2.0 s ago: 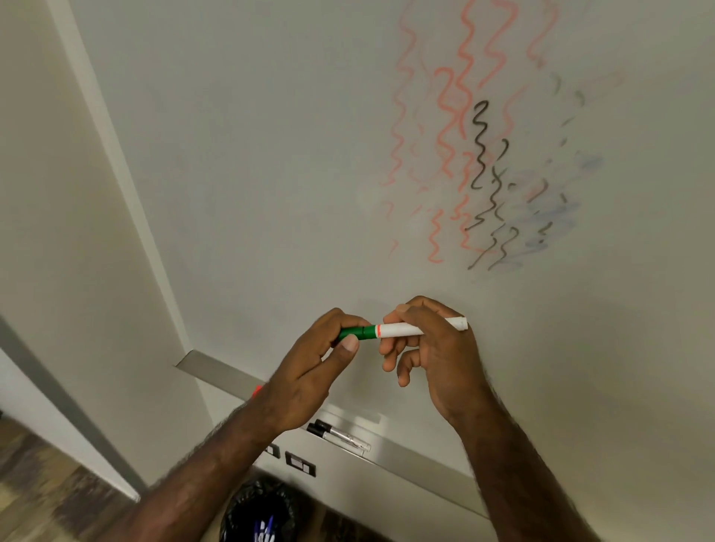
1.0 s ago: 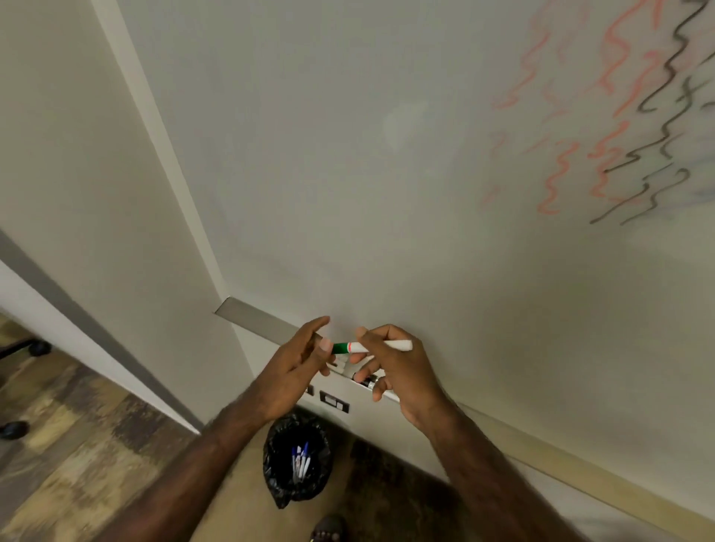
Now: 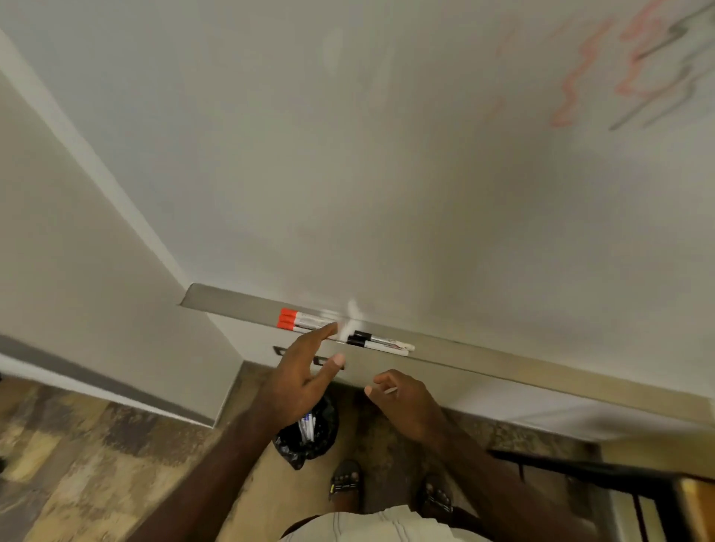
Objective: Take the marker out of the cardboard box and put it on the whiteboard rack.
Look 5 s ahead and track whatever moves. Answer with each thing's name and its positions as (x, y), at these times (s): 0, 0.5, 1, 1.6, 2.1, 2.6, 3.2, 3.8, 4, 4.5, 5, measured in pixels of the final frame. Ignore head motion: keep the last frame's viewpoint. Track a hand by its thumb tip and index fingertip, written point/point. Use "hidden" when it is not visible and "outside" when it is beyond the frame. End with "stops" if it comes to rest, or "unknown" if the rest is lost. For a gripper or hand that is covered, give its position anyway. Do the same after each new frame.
left hand: (345, 355)/(340, 323) (504, 388)/(503, 355) outside outside outside outside outside outside outside outside outside
right hand: (371, 386)/(377, 381) (502, 414)/(506, 404) outside outside outside outside outside outside outside outside outside

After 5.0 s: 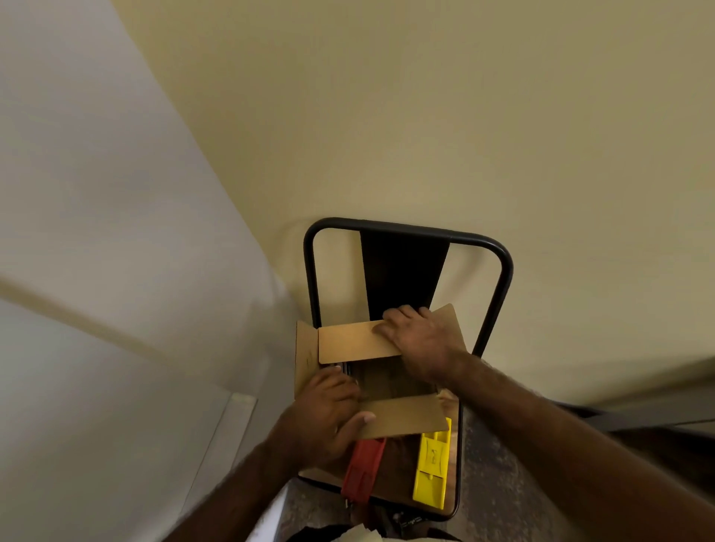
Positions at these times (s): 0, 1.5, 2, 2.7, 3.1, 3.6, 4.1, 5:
brown cardboard box: (380, 378) (385, 367) (383, 369) (380, 366) (375, 361) (369, 350) stops
bunch of blue-capped markers: hidden (338, 376) (338, 376) (336, 371) (353, 373) (330, 457) outside outside
left hand: (367, 411)/(364, 409) (318, 382)/(307, 333) (312, 367)/(308, 334) (310, 355)/(306, 330) (293, 348)/(302, 359) (297, 458)/(292, 470) outside outside
right hand: (399, 356)/(376, 320) (333, 366)/(336, 372) (316, 366)/(316, 375) (326, 363)/(317, 378) (336, 382)/(330, 390) (305, 515)/(295, 521) outside outside

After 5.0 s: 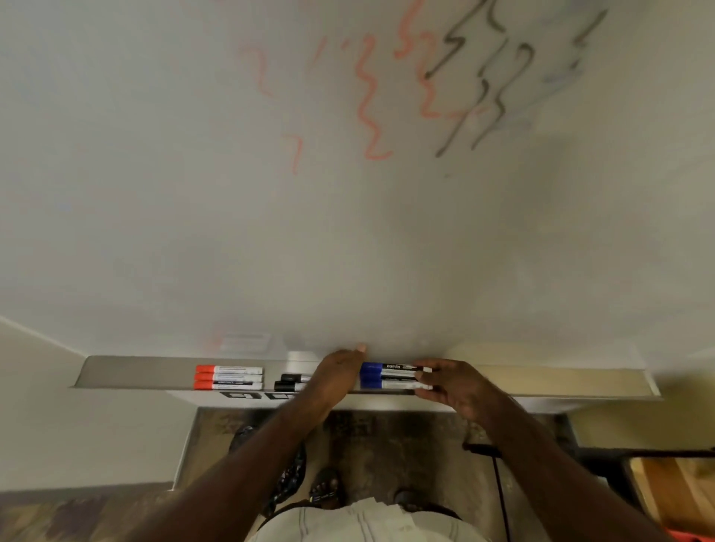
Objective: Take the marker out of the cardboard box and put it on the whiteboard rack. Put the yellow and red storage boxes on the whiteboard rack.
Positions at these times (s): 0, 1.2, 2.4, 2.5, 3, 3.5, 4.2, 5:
yellow plastic storage box: outside outside outside outside outside outside (603, 450) (478, 375)
left hand: (363, 345)/(365, 364) (373, 354)/(373, 369) outside/(675, 513) outside outside outside (576, 466)/(568, 462) (455, 388)/(449, 387)
right hand: (417, 378)/(414, 369) (424, 381)/(427, 373) outside outside outside outside (607, 471)/(612, 447) (496, 399)/(495, 381)

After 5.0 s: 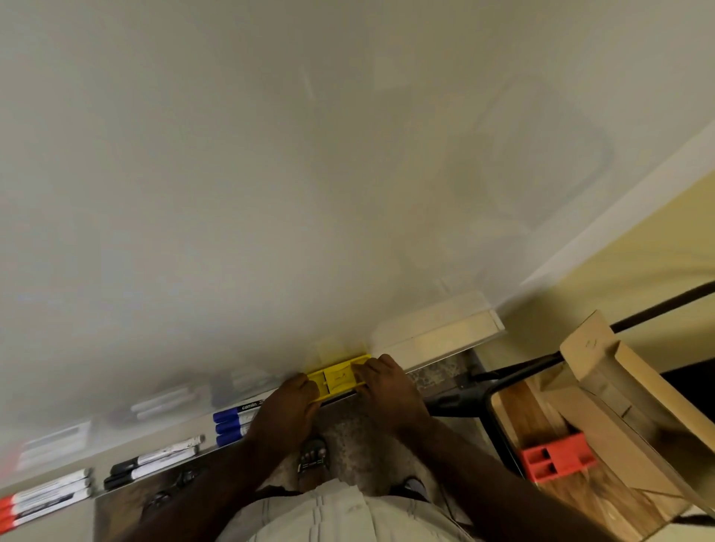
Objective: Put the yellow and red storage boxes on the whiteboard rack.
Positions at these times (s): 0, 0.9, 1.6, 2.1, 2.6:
red plastic storage box: (559, 458) (546, 458) (546, 447) (467, 371) (415, 344)
left hand: (317, 402)/(312, 402) (524, 456)/(503, 455) (547, 481)/(541, 461) (461, 402)/(464, 394) (395, 394)/(403, 378)
right hand: (361, 396)/(357, 376) (573, 453)/(558, 429) (580, 464)/(563, 457) (502, 390)/(497, 386) (448, 359)/(440, 362)

